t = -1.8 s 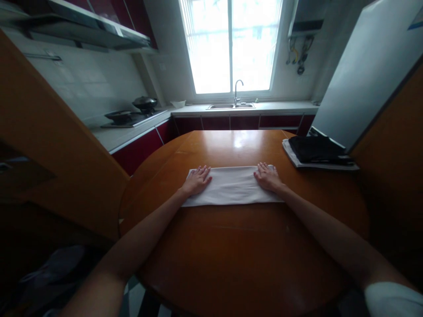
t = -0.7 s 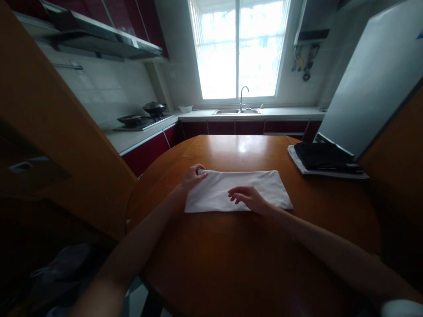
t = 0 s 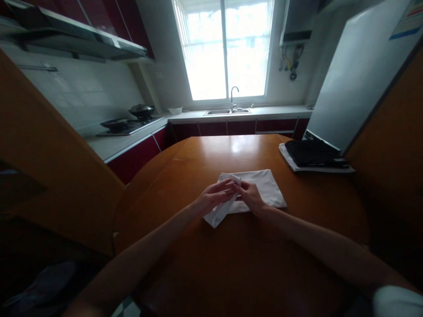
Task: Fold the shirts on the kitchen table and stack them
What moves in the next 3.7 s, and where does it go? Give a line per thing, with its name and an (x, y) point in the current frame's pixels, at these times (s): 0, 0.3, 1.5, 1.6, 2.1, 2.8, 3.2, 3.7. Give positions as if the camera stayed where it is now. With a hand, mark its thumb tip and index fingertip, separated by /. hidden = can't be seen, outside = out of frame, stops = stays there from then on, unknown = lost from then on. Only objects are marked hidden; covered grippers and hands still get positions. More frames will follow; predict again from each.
white shirt: (248, 192) (243, 193) (258, 183) (258, 182) (260, 190) (256, 190) (258, 188) (256, 186)
left hand: (227, 194)/(233, 180) (225, 188)/(229, 186) (272, 191)/(273, 196) (274, 191)/(276, 195) (260, 181)/(264, 181) (248, 179)/(242, 170) (267, 198)/(263, 183) (248, 214)/(255, 200)
right hand: (232, 185)/(231, 185) (244, 178)/(243, 178) (265, 166)/(266, 168) (265, 166)/(267, 167) (265, 169)/(262, 163) (260, 174)/(263, 167) stops

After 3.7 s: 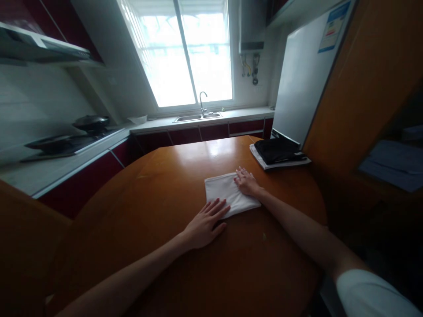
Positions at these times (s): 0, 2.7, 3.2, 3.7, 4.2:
white shirt: (231, 194) (275, 140) (278, 146) stops
left hand: (226, 224)/(232, 207) (220, 223)/(228, 207) (219, 222)/(229, 208) (210, 200)/(211, 187) (210, 195)/(208, 184)
right hand: (235, 178)/(236, 171) (282, 129)/(279, 134) (287, 139)/(289, 139) (245, 156)/(244, 149) (210, 194)/(209, 183)

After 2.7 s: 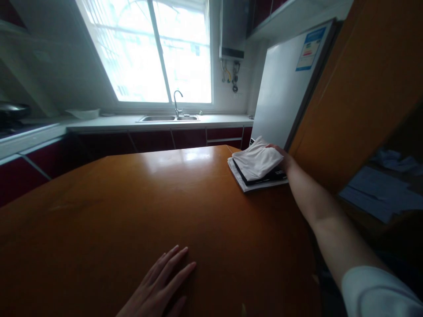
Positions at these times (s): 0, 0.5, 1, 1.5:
left hand: (181, 293)/(196, 264) (180, 290)/(196, 264) (169, 251)/(174, 226) (171, 238)/(172, 218)
right hand: (264, 146)/(260, 151) (268, 156)/(269, 155) (222, 178)/(222, 168) (173, 235)/(172, 216)

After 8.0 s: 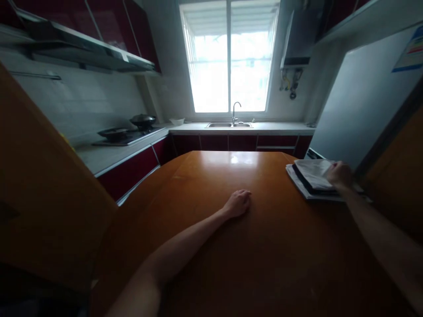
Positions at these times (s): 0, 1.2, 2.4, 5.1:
white shirt: hidden (225, 208) (220, 208) (185, 178)
left hand: (248, 200)/(252, 195) (254, 223)/(256, 219) (224, 204)/(224, 207) (174, 181)/(173, 181)

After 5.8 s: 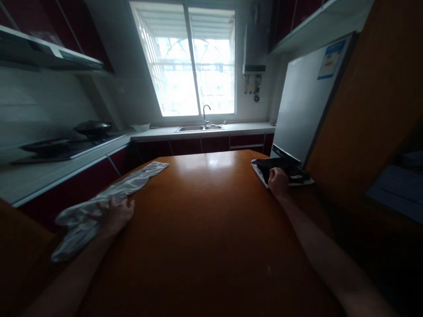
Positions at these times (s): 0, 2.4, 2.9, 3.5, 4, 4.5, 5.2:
black shirt with yellow print: (279, 167) hidden (115, 143) (103, 201) stops
black shirt with white print: hidden (280, 172) (280, 172) (280, 172) (284, 170) (189, 251) (223, 208)
right hand: (269, 172)/(267, 173) (249, 185)/(249, 182) (243, 191)/(242, 189) (255, 182)/(253, 178) (266, 175)/(264, 177) (218, 213)/(211, 213) (254, 185)/(249, 178)

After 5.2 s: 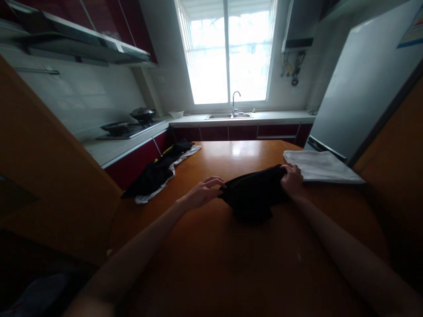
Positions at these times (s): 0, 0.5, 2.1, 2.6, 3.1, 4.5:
black shirt with white print: (254, 191) (263, 199) (226, 184) (183, 117) (160, 167) (163, 167)
second white shirt: (321, 167) (321, 167) (321, 167) (321, 167) (321, 167) (254, 198)
left hand: (220, 197)/(223, 198) (235, 208)/(243, 203) (189, 168)/(190, 168) (172, 87)/(177, 87) (156, 167)/(150, 167) (222, 184)/(222, 177)
right hand: (287, 174)/(282, 167) (248, 195)/(243, 195) (302, 169)/(304, 165) unknown

